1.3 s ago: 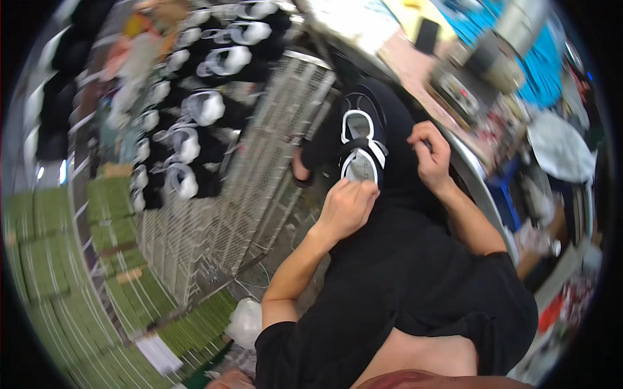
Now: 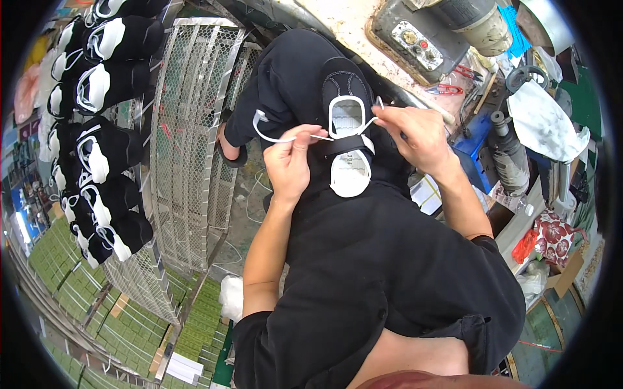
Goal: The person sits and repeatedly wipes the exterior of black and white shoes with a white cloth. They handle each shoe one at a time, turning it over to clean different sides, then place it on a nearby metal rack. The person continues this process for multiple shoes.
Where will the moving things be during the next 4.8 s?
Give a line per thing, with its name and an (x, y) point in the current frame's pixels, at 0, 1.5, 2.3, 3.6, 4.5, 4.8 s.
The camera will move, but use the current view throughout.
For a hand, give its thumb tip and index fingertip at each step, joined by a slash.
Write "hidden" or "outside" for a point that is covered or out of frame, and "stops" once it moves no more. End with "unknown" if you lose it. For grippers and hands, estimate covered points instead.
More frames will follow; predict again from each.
left hand: (305, 131)/(316, 126) (333, 112)/(338, 109) (330, 136)/(326, 127) (336, 125)/(333, 118) (311, 125)/(311, 121) (334, 163)/(317, 125)
right hand: (379, 128)/(380, 116) (355, 121)/(350, 115) (366, 131)/(361, 115) (345, 122)/(337, 123) (369, 136)/(369, 131) (365, 81)/(363, 70)

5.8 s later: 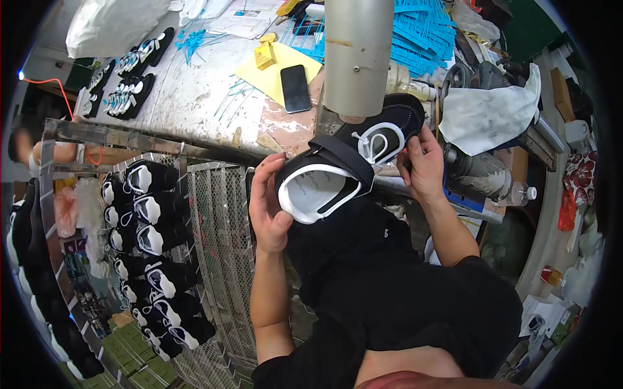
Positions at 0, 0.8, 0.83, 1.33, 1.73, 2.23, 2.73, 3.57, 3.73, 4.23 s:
black shoe with white trim: (346, 160) (331, 165) (333, 164) (355, 162) (320, 156) (384, 162) (400, 166) (415, 165) (404, 165) (345, 201)
left hand: (288, 217)/(279, 158) (245, 204)/(290, 176) (248, 203)/(291, 175) (267, 191)/(307, 167) (240, 184)/(305, 185) (287, 159)/(325, 151) (318, 163)/(329, 134) (338, 182)/(307, 109) (348, 203)/(304, 114) (299, 256)/(283, 196)
right hand: (411, 136)/(403, 122) (407, 129)/(399, 94) (414, 129)/(404, 94) (437, 127)/(420, 98) (389, 104)/(385, 99) (463, 156)/(453, 129) (470, 186)/(474, 133) (468, 190)/(504, 150) (457, 184)/(491, 143) (400, 185)/(395, 148)

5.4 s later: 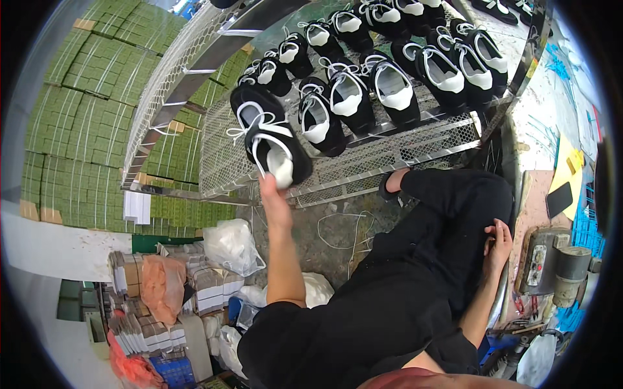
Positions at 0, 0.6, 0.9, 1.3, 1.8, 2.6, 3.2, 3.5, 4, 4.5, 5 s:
black shoe with white trim: (270, 136) (316, 142) stops
black shoe with white trim: hidden hidden hidden (574, 118) (479, 263) (540, 281) (542, 283) (533, 286) (535, 319) (537, 336) (541, 317)
left hand: (262, 174)/(274, 159) (427, 4)/outside unknown
right hand: (500, 223)/(494, 221) (497, 217)/(487, 220) (487, 226)/(481, 224) (507, 231)/(510, 216) (517, 273)/(512, 261) (551, 326)/(558, 303) (540, 335)/(548, 317) (525, 335)/(542, 324) (518, 370)/(532, 364) unknown

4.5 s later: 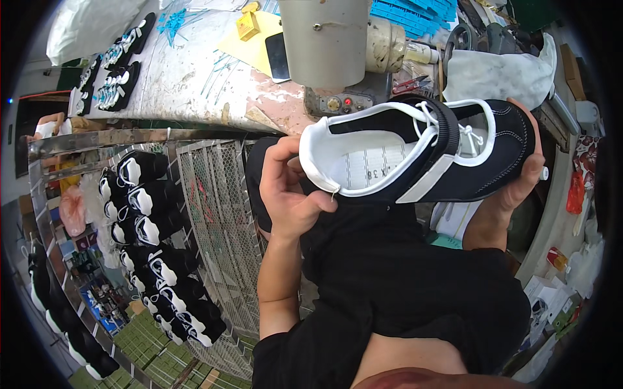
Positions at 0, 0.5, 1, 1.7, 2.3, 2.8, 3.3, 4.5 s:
black shoe with white trim: (421, 153) (397, 130) (396, 131) (334, 191) (325, 219) stops
small dark gray block: hidden hidden hidden hidden (329, 169) (312, 189) hidden (331, 176)
left hand: (336, 211)/(298, 140) (305, 157)/(298, 114) (300, 150)/(299, 111) (260, 206)/(259, 177) (293, 197)/(295, 185) (293, 190)/(296, 182) (296, 188)/(298, 180) (290, 187)/(299, 185)
right hand: (540, 160)/(510, 101) (504, 123)/(475, 104) (500, 131)/(475, 107) (410, 200)/(419, 132) (325, 185)/(318, 173) (313, 199)/(314, 194) (316, 201)/(315, 194) (327, 187)/(330, 180)

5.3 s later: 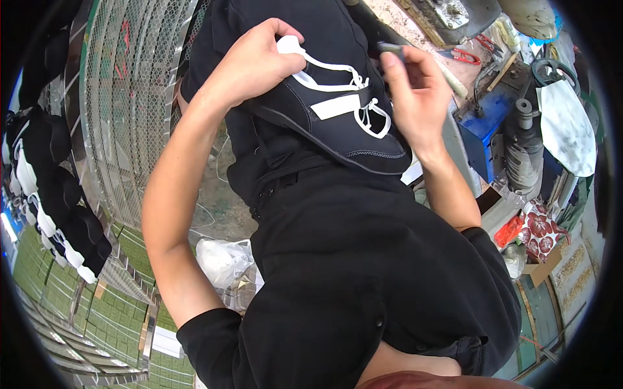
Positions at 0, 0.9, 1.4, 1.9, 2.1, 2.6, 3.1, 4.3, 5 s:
black shoe with white trim: (333, 109) (314, 106) (323, 99) (304, 100) (274, 99) (278, 120) (314, 117) (321, 122) (328, 116)
white cloth: (567, 126) (564, 122) (544, 191) (517, 239) (498, 239) (496, 201) hidden (416, 188) (425, 190)
small dark gray block: (390, 48) (466, 64) stops
clear plastic bottle: (517, 198) (517, 198) (517, 198) (517, 198) (517, 198) (517, 186) hidden (455, 203) (460, 212)
left hand: (292, 62)/(293, 42) (295, 75)/(295, 55) (287, 87)/(288, 65) (261, 78)/(263, 66) (246, 57)/(246, 53) (245, 101)/(247, 77) (274, 96)/(275, 71) (323, 68)/(322, 41) (320, 70)/(330, 41)
right hand: (385, 59)/(390, 52) (582, 179)/(578, 177) unknown

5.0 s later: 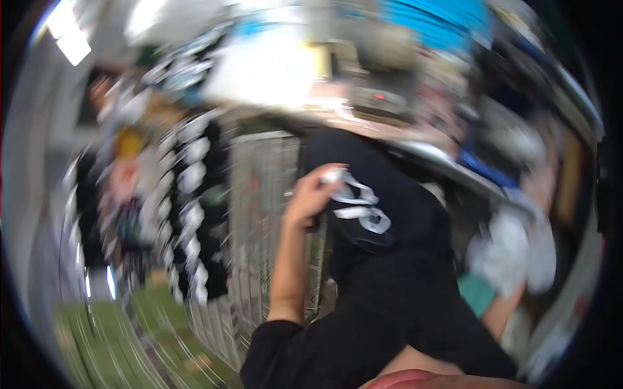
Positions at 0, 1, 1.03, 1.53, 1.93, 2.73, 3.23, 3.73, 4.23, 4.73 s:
black shoe with white trim: (358, 209) (371, 217) (370, 217) (364, 220) stops
white cloth: (498, 253) (416, 193) (402, 191) (418, 202) stops
clear plastic bottle: (541, 253) (545, 175) stops
left hand: (341, 184)/(344, 168) (354, 176)/(364, 174) (354, 175)/(364, 173) (354, 175)/(362, 174) stops
right hand: (549, 226)/(544, 223) (446, 197)/(444, 177) (419, 199)/(413, 181) (377, 213)/(367, 196) (376, 212)/(367, 195) (373, 208)/(366, 193) stops

